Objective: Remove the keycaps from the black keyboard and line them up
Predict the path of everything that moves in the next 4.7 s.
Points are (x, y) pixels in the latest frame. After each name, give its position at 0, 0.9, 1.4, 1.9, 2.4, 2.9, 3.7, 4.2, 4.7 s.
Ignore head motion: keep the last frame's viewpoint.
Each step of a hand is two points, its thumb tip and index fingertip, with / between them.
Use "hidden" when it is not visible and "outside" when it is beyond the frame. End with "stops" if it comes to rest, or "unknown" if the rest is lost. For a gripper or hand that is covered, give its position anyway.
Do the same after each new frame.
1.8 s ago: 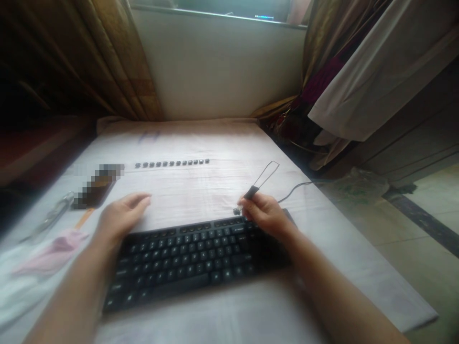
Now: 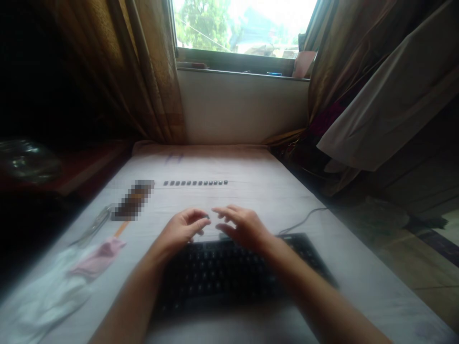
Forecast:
wire keycap puller with black handle: hidden (225, 237) (225, 237) (225, 237) (225, 237) (232, 228) (262, 212) (266, 220) (296, 218)
black keycap: (207, 218) (235, 184) (231, 183) stops
left hand: (210, 220)/(208, 219) (167, 207)/(165, 208) (165, 209)/(164, 212) (165, 209)/(164, 212) (165, 210)/(165, 211) (165, 211)/(166, 211) (246, 241)/(249, 237) (250, 247)/(254, 249) (224, 278)/(221, 241)
right hand: (218, 224)/(212, 214) (236, 186)/(235, 186) (231, 182)/(231, 182) (235, 183)/(233, 179) (235, 228)/(233, 225) (240, 232)/(241, 233) (253, 227)/(252, 222) (256, 239)/(255, 240) (282, 224)/(281, 224)

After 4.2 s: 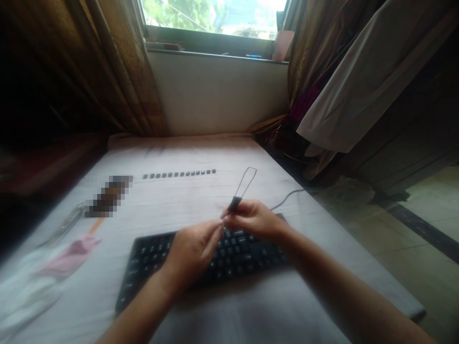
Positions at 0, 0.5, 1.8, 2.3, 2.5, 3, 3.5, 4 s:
wire keycap puller with black handle: (235, 204) (268, 200) (255, 209) (248, 207) (256, 209) (252, 209) (265, 205) (261, 212)
left hand: (222, 230)/(227, 232) (201, 262)/(199, 229) (193, 287)/(193, 235) stops
right hand: (224, 222)/(224, 223) (255, 206)/(255, 207) (247, 219)/(245, 222) (245, 218)/(246, 222) (248, 218)/(247, 221) (248, 219)/(244, 222) (253, 211)/(253, 213) (248, 216)/(251, 219)

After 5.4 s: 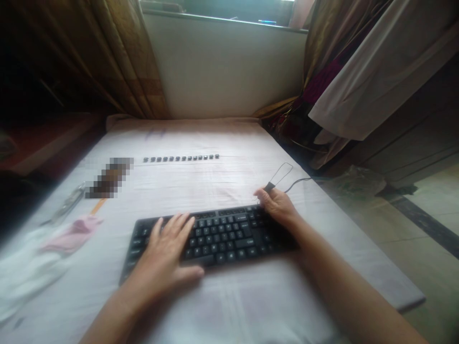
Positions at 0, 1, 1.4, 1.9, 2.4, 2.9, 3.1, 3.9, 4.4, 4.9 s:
wire keycap puller with black handle: (270, 187) (257, 196) (257, 194) (249, 196) (250, 197) (255, 195) (257, 195) (257, 187) (230, 203) (230, 207)
black keycap: hidden hidden hidden hidden hidden (249, 207) (250, 207) (244, 206) (217, 217) (216, 217)
right hand: (256, 190)/(256, 197) (254, 203)/(251, 204) (253, 202)/(250, 203) (249, 204)/(248, 205) (248, 204)/(249, 208) (251, 202)/(251, 205) (252, 201)/(252, 205) (247, 197)/(247, 201) (221, 211)/(220, 215) (223, 213)/(218, 210)

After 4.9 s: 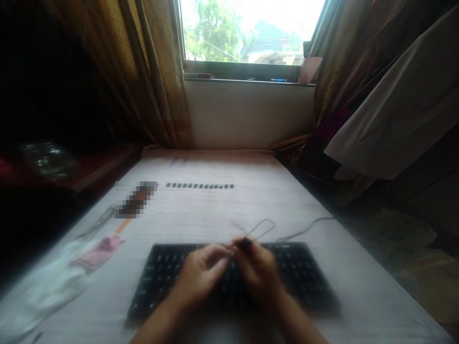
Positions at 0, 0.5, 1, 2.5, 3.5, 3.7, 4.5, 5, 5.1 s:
wire keycap puller with black handle: (244, 243) (241, 243) (231, 258) (225, 251) (225, 251) (225, 251) (233, 262) (244, 253) (249, 245)
black keycap: (229, 251) (215, 245) (209, 236) (242, 187) (238, 186) stops
left hand: (228, 259)/(232, 257) (218, 247)/(215, 247) (210, 240)/(207, 234) (188, 234)/(190, 227) (189, 235)/(193, 228) (189, 235)/(193, 229) (206, 250)/(207, 241) stops
right hand: (237, 249)/(232, 245) (243, 245)/(235, 236) (236, 264)/(239, 265) (242, 190)/(241, 189) (238, 188)/(239, 186) (239, 187)/(241, 185) (247, 271)/(242, 270) (253, 267)/(242, 260) (258, 259)/(251, 256)

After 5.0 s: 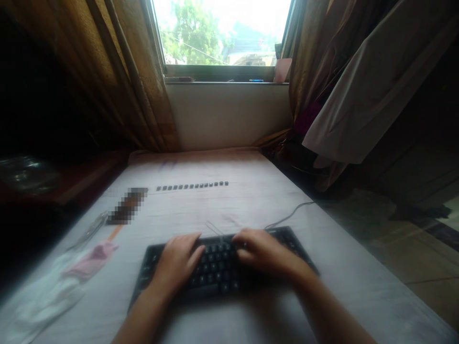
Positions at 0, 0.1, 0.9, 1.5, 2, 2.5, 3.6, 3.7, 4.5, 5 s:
wire keycap puller with black handle: (232, 241) (237, 233) (275, 215) (265, 222) (268, 223) (263, 224) (265, 220) (266, 220) (253, 230) (244, 245)
black keycap: hidden hidden hidden hidden hidden hidden (259, 229) (259, 229) (240, 245) (229, 250)
left hand: (200, 246)/(200, 235) (200, 246)/(201, 236) (207, 252)/(204, 235) (219, 290)/(217, 238) (218, 292)/(217, 240) (220, 293)/(217, 239) (220, 299)/(217, 240) (220, 298)/(217, 239) (228, 260)/(227, 247) (230, 259)/(230, 254)
right hand: (242, 253)/(233, 248) (246, 245)/(240, 243) (267, 221)/(266, 222) (262, 227)/(258, 229) (262, 228)/(258, 230) (259, 228)/(258, 234) (258, 225)/(260, 233) (259, 223)/(261, 230) (243, 236)/(240, 243) (235, 244)/(229, 250)

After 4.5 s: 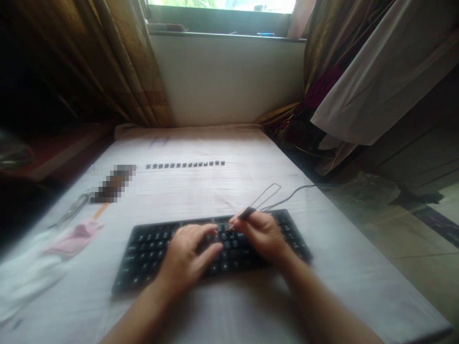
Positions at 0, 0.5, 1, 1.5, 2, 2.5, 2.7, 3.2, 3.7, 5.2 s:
wire keycap puller with black handle: (246, 213) (236, 228) (234, 240) (237, 239) (240, 239) (242, 238) (242, 238) (242, 238) (242, 238) (245, 251)
black keycap: (229, 230) (217, 235) (207, 226) (207, 224) (213, 232) (238, 169) (232, 164) (227, 162) stops
left hand: (217, 244)/(217, 229) (218, 242)/(219, 237) (209, 230)/(207, 225) (206, 231)/(207, 225) (209, 237)/(216, 231) (180, 218)/(180, 207) (163, 211)/(162, 203) (162, 212)/(162, 204) (162, 211)/(162, 203) (212, 247)/(215, 245)
right hand: (234, 220)/(231, 227) (224, 229)/(217, 234) (232, 226)/(222, 227) (236, 223)/(227, 225) (219, 234)/(214, 229) (241, 174)/(238, 173) (236, 166)/(234, 166) (229, 163)/(229, 163) (236, 166)/(234, 164) (247, 273)/(235, 252)

